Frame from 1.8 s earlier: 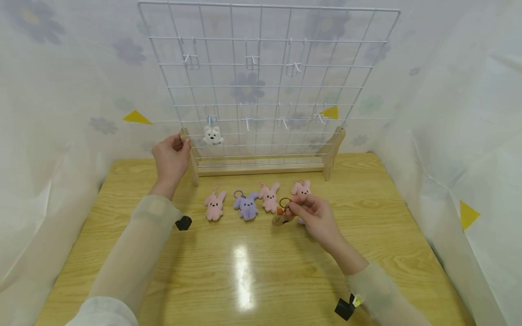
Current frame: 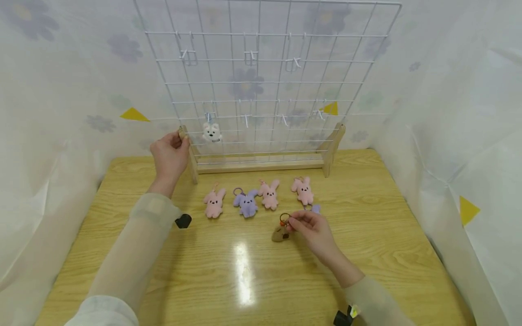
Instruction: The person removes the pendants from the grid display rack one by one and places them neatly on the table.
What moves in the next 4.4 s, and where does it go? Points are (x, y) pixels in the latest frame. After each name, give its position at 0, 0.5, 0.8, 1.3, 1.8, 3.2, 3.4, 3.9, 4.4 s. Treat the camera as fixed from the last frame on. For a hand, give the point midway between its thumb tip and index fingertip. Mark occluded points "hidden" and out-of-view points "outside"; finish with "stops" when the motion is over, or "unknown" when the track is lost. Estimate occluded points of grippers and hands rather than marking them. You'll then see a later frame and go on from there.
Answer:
right hand: (292, 220) (285, 211) (283, 209) (284, 206) (279, 191) (228, 147) (225, 140) (217, 128) (211, 124)

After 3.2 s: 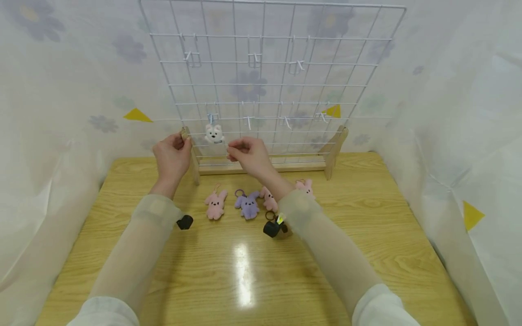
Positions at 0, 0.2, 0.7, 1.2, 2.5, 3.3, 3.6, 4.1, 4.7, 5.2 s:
white dog plush keychain: (214, 134) (214, 134) (214, 134) (209, 134) (207, 136) (208, 140) (209, 143) (210, 148) (220, 156) (232, 165)
right hand: (230, 148) (228, 141) (220, 129) (214, 126) (213, 122) (213, 125) (213, 128) (215, 133) (225, 141) (237, 151)

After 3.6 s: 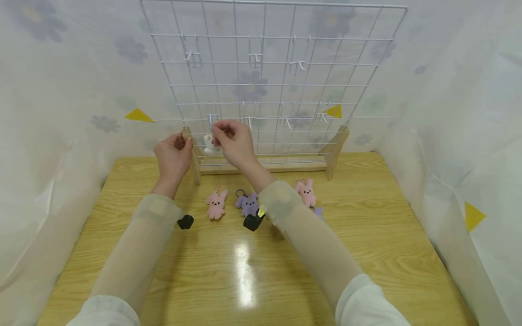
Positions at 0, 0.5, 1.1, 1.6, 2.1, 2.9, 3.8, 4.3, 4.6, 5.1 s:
white dog plush keychain: (210, 143) (211, 148) (222, 156) (233, 166) (243, 176) (255, 203) (259, 220) (260, 234) (261, 239) (259, 243)
right hand: (214, 128) (216, 133) (226, 141) (238, 151) (248, 164) (262, 190) (266, 211) (266, 224) (267, 230) (263, 233)

